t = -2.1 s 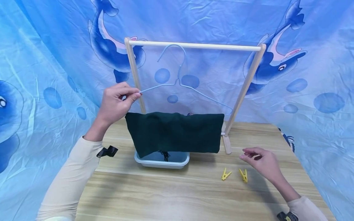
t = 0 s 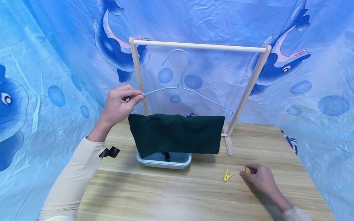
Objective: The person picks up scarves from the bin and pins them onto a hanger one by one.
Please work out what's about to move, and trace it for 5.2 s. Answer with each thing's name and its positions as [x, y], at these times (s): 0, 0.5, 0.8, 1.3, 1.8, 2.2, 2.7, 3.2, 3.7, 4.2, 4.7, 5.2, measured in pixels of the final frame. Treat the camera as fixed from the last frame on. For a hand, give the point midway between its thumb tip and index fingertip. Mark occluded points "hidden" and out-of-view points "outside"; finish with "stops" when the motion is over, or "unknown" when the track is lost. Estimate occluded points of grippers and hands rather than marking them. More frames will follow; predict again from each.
yellow clothespin: [248, 171] [247, 162] [246, 159] [239, 150] [230, 134] [220, 125] [201, 117] [178, 112] [159, 110] [148, 111] [146, 114] [144, 113]
right hand: [241, 172] [242, 160] [242, 156] [239, 151] [232, 136] [223, 126] [203, 116] [178, 111] [158, 108] [147, 108] [143, 109] [142, 108]

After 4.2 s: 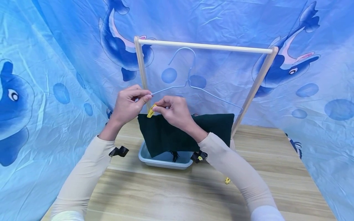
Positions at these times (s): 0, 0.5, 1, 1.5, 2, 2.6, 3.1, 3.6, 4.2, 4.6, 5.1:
light blue wire hanger: [188, 85] [190, 87] [188, 88] [185, 88] [184, 88] stops
yellow clothespin: [152, 111] [150, 114] [148, 113] [146, 113] [145, 112] stops
right hand: [150, 107] [147, 109] [146, 107] [156, 107] [182, 110] [215, 129] [228, 150] [229, 167] [228, 175] [227, 177] [228, 178]

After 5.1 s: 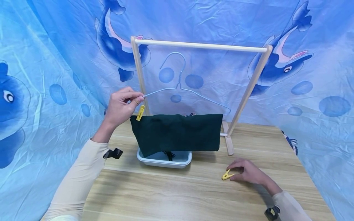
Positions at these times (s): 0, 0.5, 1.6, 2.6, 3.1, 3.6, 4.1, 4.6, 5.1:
yellow clothespin: [227, 176] [230, 166] [237, 136] [231, 113] [223, 112] [221, 112] [219, 113] [220, 111] [219, 116]
right hand: [226, 176] [230, 166] [239, 137] [233, 114] [225, 111] [221, 112] [217, 115] [216, 113] [223, 107]

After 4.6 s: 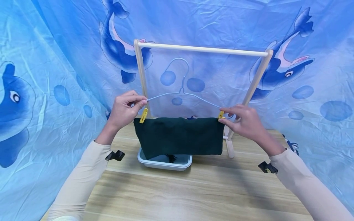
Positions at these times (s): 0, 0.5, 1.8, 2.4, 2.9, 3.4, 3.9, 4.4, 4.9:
light blue wire hanger: [181, 93] [182, 95] [183, 96] [184, 97] [186, 95] [194, 92] [208, 84] [223, 78] [242, 74]
dark green scarf: [179, 136] [180, 138] [180, 139] [181, 142] [183, 141] [188, 139] [200, 135] [211, 133] [225, 131]
yellow clothespin: [144, 115] [144, 117] [145, 118] [145, 120] [146, 117] [152, 112] [164, 104] [173, 99] [189, 93]
yellow clothespin: [221, 115] [221, 119] [221, 121] [224, 125] [225, 125] [231, 125] [246, 123] [264, 124] [283, 125]
left hand: [143, 101] [143, 103] [144, 104] [146, 105] [148, 104] [140, 96] [131, 91] [139, 91] [144, 93]
right hand: [218, 116] [224, 111] [203, 105] [205, 107] [207, 105] [214, 104] [230, 99] [247, 95] [267, 92]

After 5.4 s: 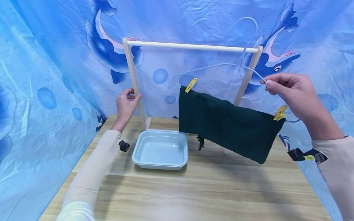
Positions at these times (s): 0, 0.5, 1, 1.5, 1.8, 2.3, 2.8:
light blue wire hanger: [240, 65] [235, 62] [229, 66] [226, 72] [224, 75] stops
dark green scarf: [228, 123] [225, 116] [223, 113] [221, 117] [220, 118] [217, 117] [213, 116]
yellow clothespin: [280, 113] [269, 107] [259, 107] [255, 110] [252, 112] [250, 113] [246, 113]
right hand: [264, 82] [255, 78] [247, 80] [242, 84] [240, 87] [239, 88] [238, 90]

